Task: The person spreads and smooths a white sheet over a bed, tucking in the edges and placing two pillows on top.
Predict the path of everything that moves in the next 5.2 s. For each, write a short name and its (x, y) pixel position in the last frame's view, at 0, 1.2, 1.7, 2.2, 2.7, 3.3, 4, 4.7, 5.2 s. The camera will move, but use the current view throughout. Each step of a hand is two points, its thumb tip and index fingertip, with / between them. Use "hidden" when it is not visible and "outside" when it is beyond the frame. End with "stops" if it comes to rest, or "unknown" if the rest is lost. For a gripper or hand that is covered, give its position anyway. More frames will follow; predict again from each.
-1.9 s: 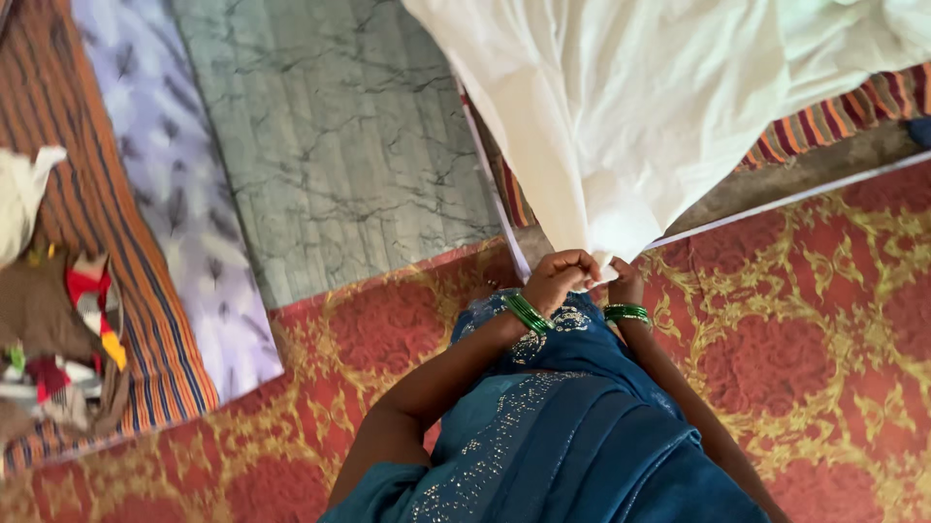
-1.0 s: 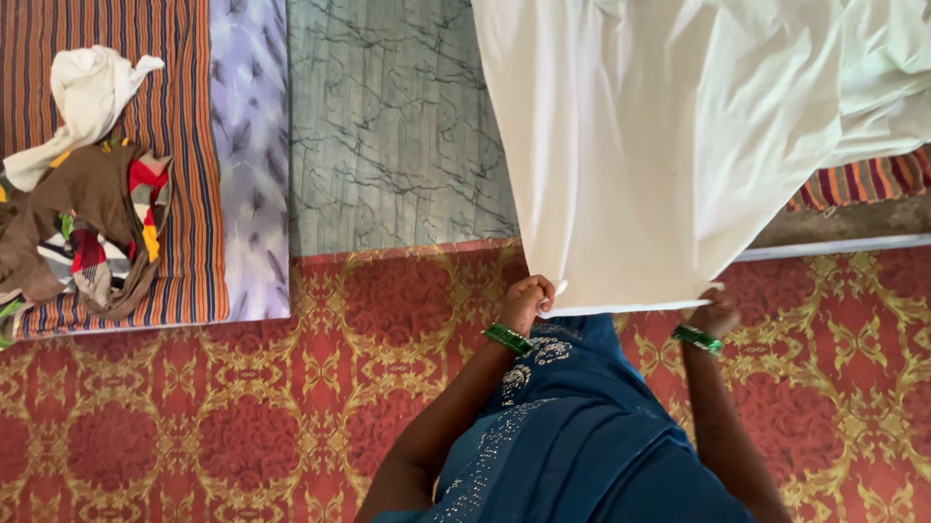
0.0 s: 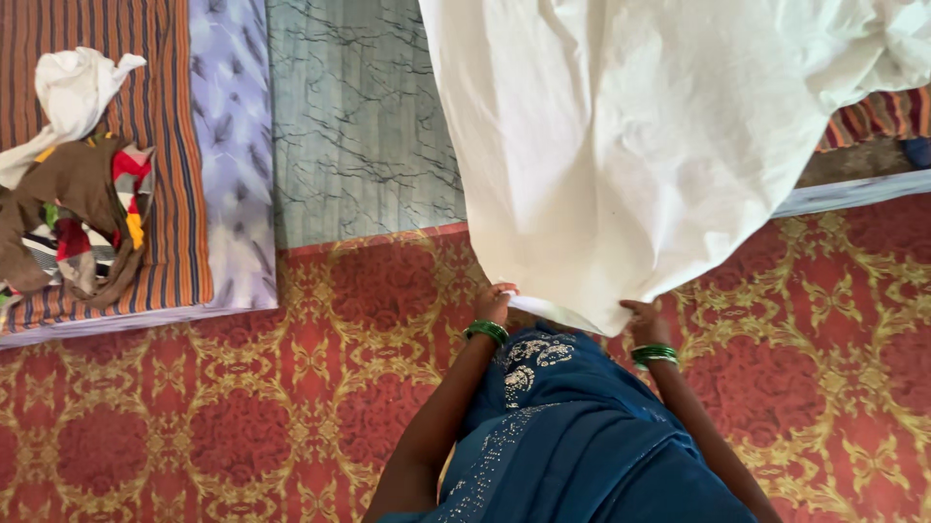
white bed sheet: (633, 116) (638, 35) (638, 35) (638, 35) (638, 35) (638, 35) (638, 35) (638, 35) (664, 122)
left hand: (512, 289)/(519, 281) (691, 280)/(677, 262) (787, 227)/(773, 212) (862, 200)/(850, 187) outside outside outside outside/(912, 62) (914, 42)/(885, 50)
right hand: (635, 310)/(619, 295) (779, 355)/(767, 316) (881, 307)/(877, 277) outside outside outside outside outside outside

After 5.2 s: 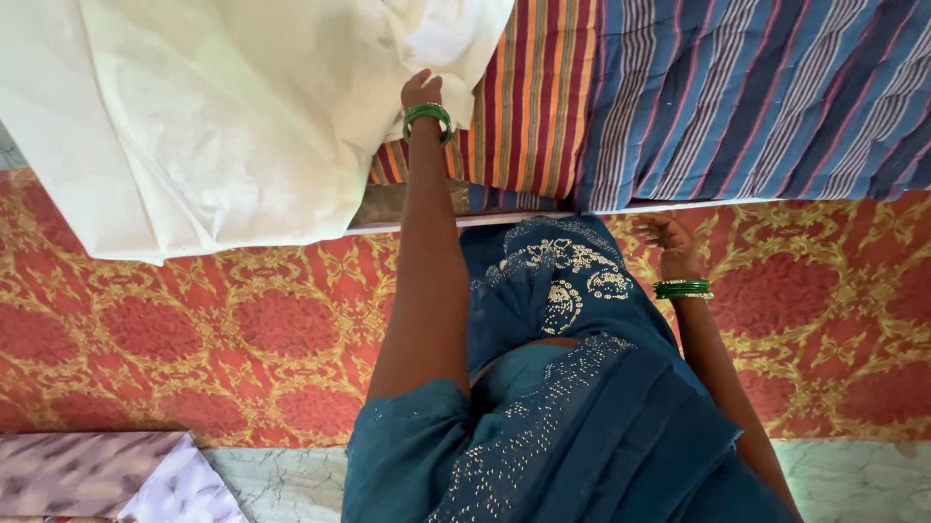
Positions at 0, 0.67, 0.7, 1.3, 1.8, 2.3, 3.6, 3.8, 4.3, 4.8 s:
white bed sheet: (247, 102) (254, 98) (254, 98) (267, 113) (275, 111) (251, 103) (278, 20) (284, 43) (341, 101) (399, 109)
left hand: (440, 75)/(428, 68) (454, 68)/(428, 68) (454, 67)/(425, 67) (543, 163)/(537, 141) (561, 274)/(575, 269) (522, 361)/(538, 363) (402, 104)/(403, 83) (487, 142)/(498, 121) (695, 353)/(699, 357) (756, 357)/(785, 353)
right hand: (663, 235)/(646, 217) (643, 228)/(620, 199) (642, 231)/(618, 201) (582, 174)/(581, 143) (589, 219)/(560, 154) (446, 210)/(433, 174) (603, 481)/(544, 459) (648, 439)/(590, 395) (779, 238)/(735, 187) (826, 169)/(766, 129)

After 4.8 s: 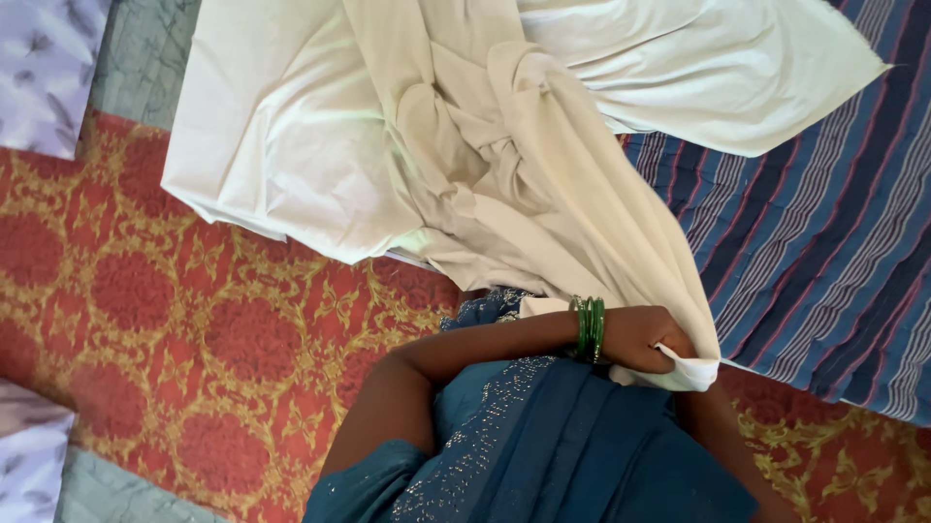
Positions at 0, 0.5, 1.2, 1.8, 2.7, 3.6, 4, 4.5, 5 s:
white bed sheet: (465, 131) (531, 165) (494, 240) (564, 288) (804, 387) (864, 293) (720, 319) (905, 433) (860, 452)
left hand: (665, 365)/(689, 372) (680, 361)/(707, 349) (662, 398)/(681, 363) (746, 484)/(767, 421) outside outside outside outside outside
right hand: (730, 226)/(699, 204) (779, 246)/(742, 217) (793, 438)/(766, 378) outside outside outside outside outside outside

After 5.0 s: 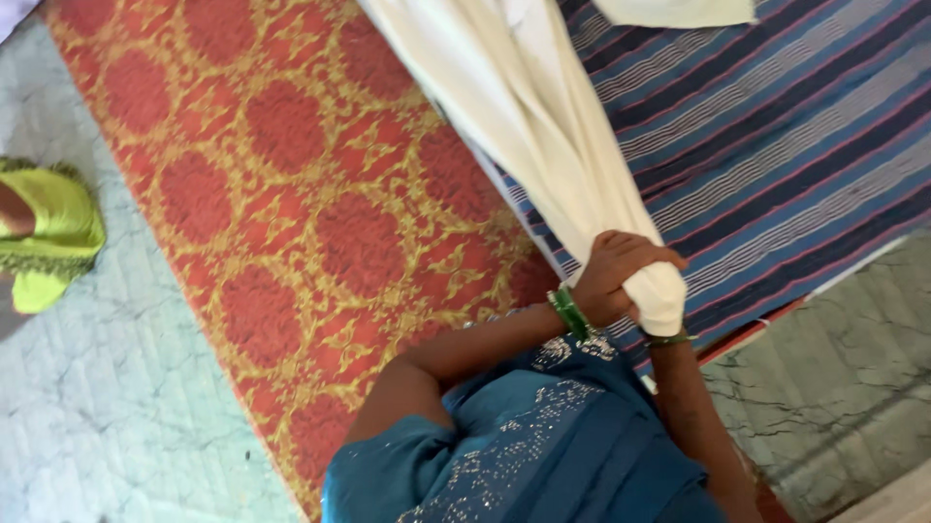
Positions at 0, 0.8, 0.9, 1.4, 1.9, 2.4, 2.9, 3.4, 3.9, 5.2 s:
white bed sheet: (524, 102) (488, 130) (489, 131) (541, 141) (592, 173) (629, 205) (624, 253) (630, 284) (632, 273) (707, 317)
left hand: (656, 303)/(678, 265) (553, 308)/(579, 284) (561, 302)/(582, 283) (604, 301)/(617, 282) (708, 357)/(693, 314) (735, 372)/(740, 370) (731, 433)/(730, 415) (727, 503)/(729, 482) (761, 493)/(762, 475) (771, 422)/(769, 398)
right hand: (651, 259)/(637, 239) (608, 263)/(598, 246) (619, 266)/(610, 248) (689, 270)/(684, 250) (747, 285)/(719, 268) (780, 325)/(753, 302) (760, 378)/(745, 357) (745, 382)/(728, 355) (765, 383)/(760, 370) (863, 472)/(861, 465)

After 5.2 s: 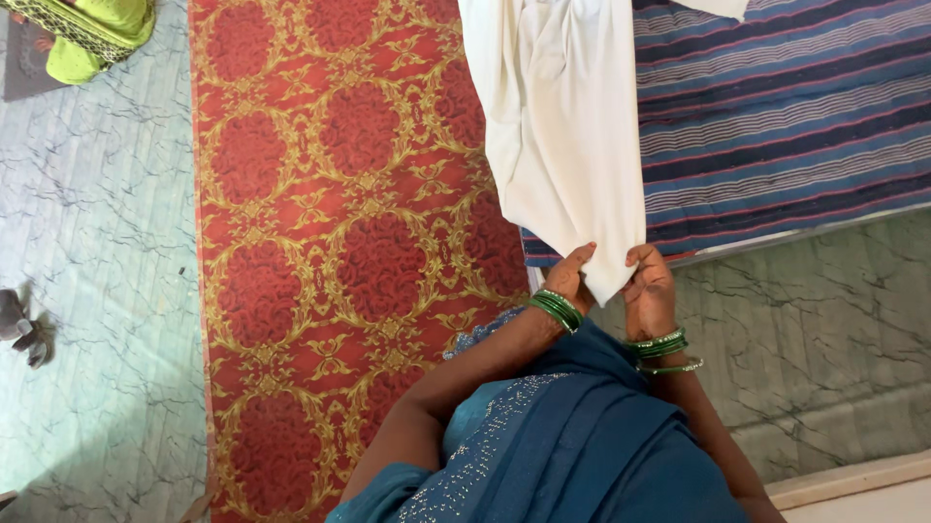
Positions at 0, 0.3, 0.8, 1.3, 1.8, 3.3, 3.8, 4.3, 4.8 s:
white bed sheet: (564, 116) (549, 119) (563, 113) (607, 118) (594, 128) (704, 137) (627, 107) (600, 90) (591, 103)
left hand: (590, 244)/(603, 244) (580, 246)/(594, 253) (593, 255)/(604, 253) (605, 258)/(611, 263) (627, 261)/(613, 241) (711, 314)/(710, 293) (638, 237)/(665, 235) (612, 214)/(612, 212) (595, 232)/(587, 211)
right hand: (633, 274)/(631, 262) (613, 272)/(605, 256) (653, 185)/(621, 175) (732, 172)/(702, 140) (679, 267)/(665, 241) (864, 188)/(827, 174) (726, 274)/(705, 277) (658, 261)/(643, 246) (630, 232)/(608, 226)

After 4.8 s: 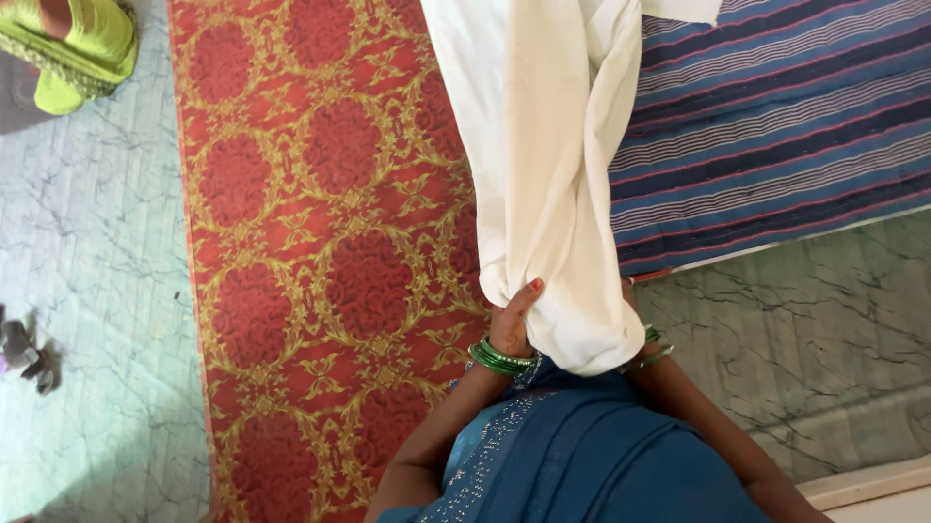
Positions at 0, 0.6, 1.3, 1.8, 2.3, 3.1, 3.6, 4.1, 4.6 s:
white bed sheet: (538, 145) (576, 107) (649, 71) (764, 102) (817, 167) (732, 161) (731, 127) (710, 116) (704, 124)
left hand: (539, 284)/(536, 257) (584, 277)/(589, 244) (539, 270)/(544, 246) (602, 265)/(605, 235) (566, 341)/(575, 315) (562, 333)/(561, 330) (599, 319)/(583, 316) (600, 315)/(585, 313) (610, 338)/(592, 340)
right hand: (587, 269)/(567, 262) (656, 162)/(635, 156) (757, 83)/(730, 79) (903, 108)/(863, 96) outside outside/(912, 192) (890, 197)/(840, 204) (818, 204)/(792, 206) (792, 276)/(764, 243)

